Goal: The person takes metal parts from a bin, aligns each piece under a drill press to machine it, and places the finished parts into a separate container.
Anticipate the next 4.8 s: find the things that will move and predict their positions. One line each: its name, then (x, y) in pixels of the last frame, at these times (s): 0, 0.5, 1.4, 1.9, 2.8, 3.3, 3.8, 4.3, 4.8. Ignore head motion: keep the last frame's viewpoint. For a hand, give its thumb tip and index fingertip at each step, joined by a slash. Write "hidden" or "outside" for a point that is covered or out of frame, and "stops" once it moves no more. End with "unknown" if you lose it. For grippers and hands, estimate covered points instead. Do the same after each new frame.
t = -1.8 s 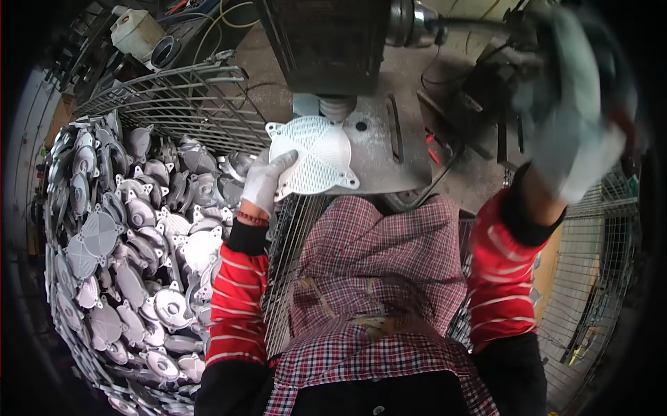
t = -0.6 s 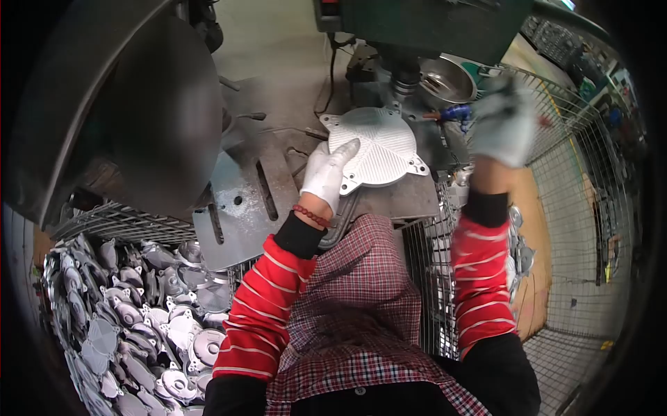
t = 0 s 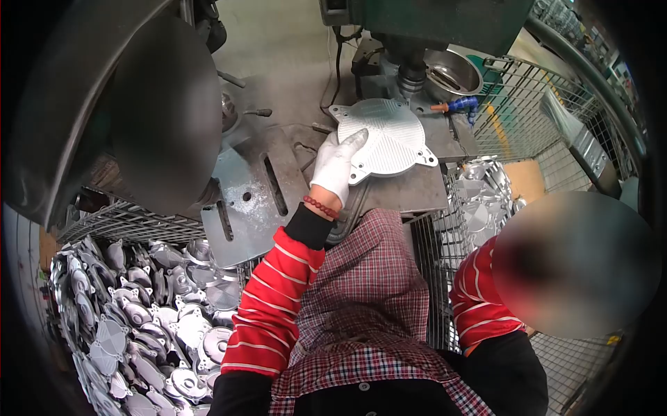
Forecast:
round ribbed metal cover: (381, 137) (382, 138) (378, 140) (508, 245) hidden hidden hidden hidden hidden
round ribbed metal cover: hidden hidden hidden hidden hidden (221, 389) (220, 381) (232, 325) (220, 251)
red-handled brush: (584, 146) (572, 151) (457, 112) (525, 281) (516, 300) (480, 307) (407, 312) (263, 298) (286, 265)
left hand: (363, 132)/(363, 125) (363, 131)/(363, 125) (362, 134)/(366, 127) (500, 243)/(493, 222) (395, 265)/(393, 260) (240, 347)/(241, 343) (218, 366)/(224, 372) (189, 333)/(202, 306) (209, 264)/(213, 254)

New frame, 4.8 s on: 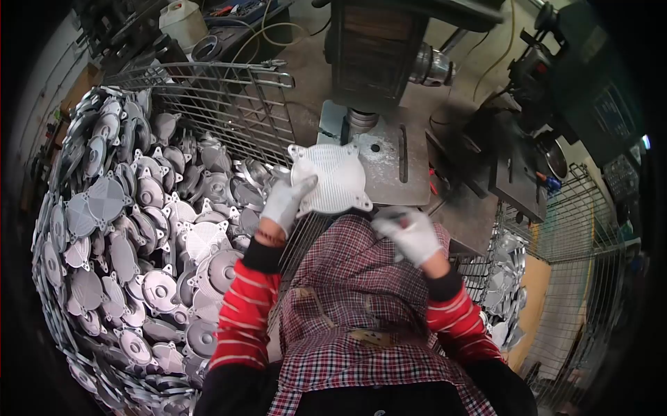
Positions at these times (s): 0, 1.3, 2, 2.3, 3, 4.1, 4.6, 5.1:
round ribbed metal cover: (328, 178) (329, 161) (329, 162) (354, 192) (514, 170) stops
red-handled brush: (401, 222) hidden (575, 88) (590, 206) (560, 185) (617, 252) (632, 235) (559, 193)
straight drill press lever with black grip: (459, 36) (487, 46) (464, 12) stops
long curved drill press lever: hidden hidden hidden hidden hidden (630, 223) (642, 205) hidden
left hand: (314, 182)/(315, 176) (313, 159)/(316, 154) (312, 160)/(314, 156) (339, 180)/(340, 170) (500, 162)/(496, 161) (502, 162)/(499, 172) (500, 162)/(497, 169) (498, 168)/(496, 176)
right hand: (378, 222)/(381, 223) (503, 27)/(503, 24) (548, 62)/(560, 52) (583, 193)/(578, 180) (575, 175)/(571, 168) unknown

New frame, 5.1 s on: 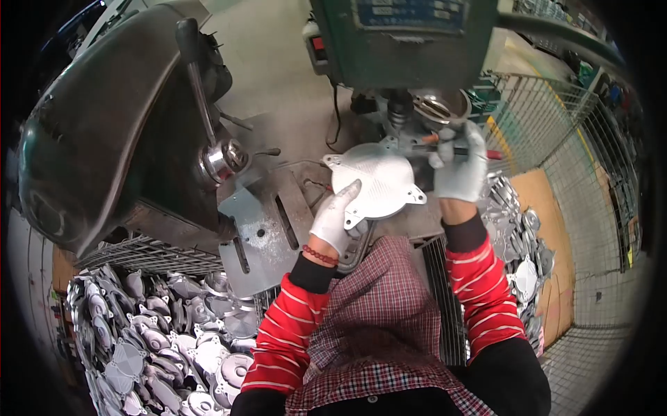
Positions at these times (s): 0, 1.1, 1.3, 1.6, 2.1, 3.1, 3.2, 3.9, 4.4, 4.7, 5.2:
round ribbed metal cover: (373, 181) (530, 354) (543, 360) hidden hidden hidden hidden hidden hidden hidden hidden
round ribbed metal cover: hidden hidden hidden hidden (230, 382) (228, 296) (230, 292) (225, 269) stops
red-handled brush: (450, 151) hidden hidden hidden (331, 307) (367, 312) (364, 315) (312, 260) (281, 231) (252, 204) (185, 130)
straight drill press lever with black grip: (197, 81) (197, 81) (197, 81) (197, 81) (197, 81) (197, 81) (197, 81) (197, 81) (223, 110) (222, 111) (229, 110)
left hand: (356, 186)/(365, 190) (409, 273)/(403, 280) (409, 282)/(401, 287) (374, 309)/(365, 298) (228, 365)/(224, 366) (258, 301)/(250, 296) (267, 297)/(255, 291) (210, 277)/(219, 284) (210, 275)/(217, 280) stops
right hand: (473, 128)/(459, 124) (540, 354)/(541, 351) (549, 335)/(552, 329) (493, 291)/(487, 285) (324, 319)/(317, 308) (352, 322)/(347, 308) (347, 324)/(344, 311) (290, 259)/(288, 243) (146, 97)/(152, 80) (131, 96)/(137, 82) (160, 150)/(173, 107)

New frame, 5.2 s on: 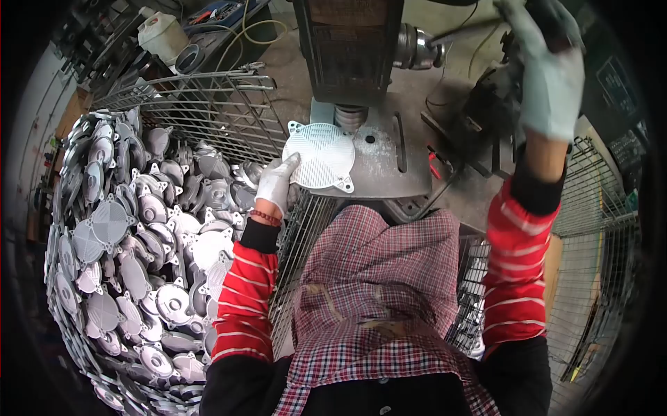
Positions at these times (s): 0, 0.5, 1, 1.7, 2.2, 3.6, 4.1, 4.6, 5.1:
round ribbed metal cover: (319, 155) (391, 191) (499, 151) (458, 174) (448, 187) (506, 148) stops
red-handled brush: (552, 36) (573, 189) (580, 202) (512, 246) (518, 256) (573, 162) hidden hidden (633, 223)
straight drill press lever with black grip: (479, 25) outside stops
left hand: (295, 155)/(297, 163) (360, 187)/(358, 180) (481, 142)/(474, 150) (421, 174)/(421, 169) (408, 174)/(419, 181) (491, 136)/(488, 146) stops
right hand: (520, 16)/(529, 6) (579, 164)/(569, 155) (604, 198)/(594, 187) (499, 240)/(504, 225) (507, 247)/(515, 230) (593, 154)/(584, 146) unknown

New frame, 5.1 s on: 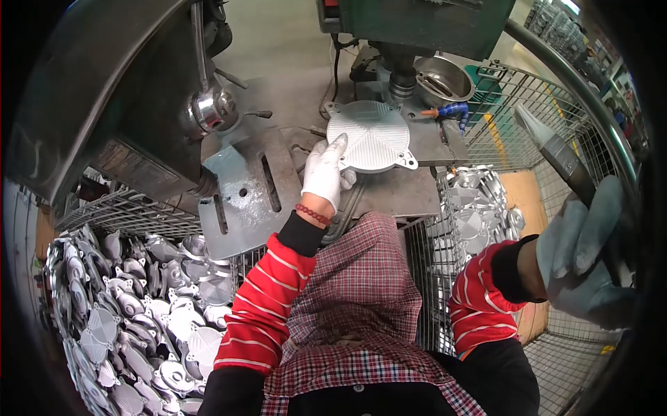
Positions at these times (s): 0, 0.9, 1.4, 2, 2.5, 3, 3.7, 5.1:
round ribbed metal cover: (368, 135) (367, 135) (363, 140) (521, 287) (507, 362) hidden hidden hidden
round ribbed metal cover: hidden hidden hidden hidden hidden hidden (193, 358) (203, 237)
red-handled brush: (568, 166) (584, 118) (436, 112) (525, 309) (524, 300) (523, 291) (388, 225) (244, 187)
long curved drill press lever: (586, 92) (589, 62) (586, 39) stops
left hand: (340, 136)/(343, 143) (340, 134)/(346, 142) (337, 143)/(345, 147) (482, 265)/(473, 258) (394, 238)/(386, 241) (377, 276)/(369, 262) (204, 340)/(194, 339) (193, 249)/(204, 253)

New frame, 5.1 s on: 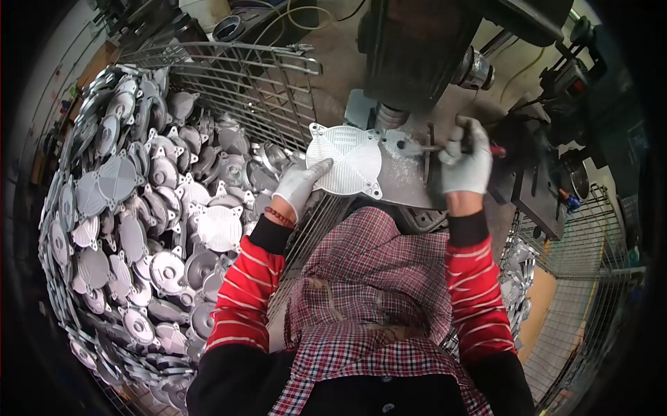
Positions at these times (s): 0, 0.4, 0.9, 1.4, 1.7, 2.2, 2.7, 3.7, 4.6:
round ribbed metal cover: (344, 159) (351, 154) (353, 154) (353, 155) (368, 184) (529, 186) (532, 184) stops
red-handled brush: (443, 149) (450, 140) (521, 121) (607, 102) (578, 194) (588, 222) hidden (626, 279) (575, 203)
straight drill press lever with black grip: (500, 42) (500, 42) (525, 51) (534, 66) (513, 21) stops
left hand: (326, 164)/(328, 174) (335, 154)/(336, 162) (336, 155)/(336, 162) (336, 154)/(337, 161) (357, 176)/(357, 173) (523, 180)/(516, 184) (526, 180)/(520, 182) stops
right hand: (484, 126)/(474, 121) (492, 117)/(481, 109) (576, 22)/(577, 20) (584, 63)/(597, 60) (576, 187)/(571, 177) (607, 218)/(603, 209) unknown

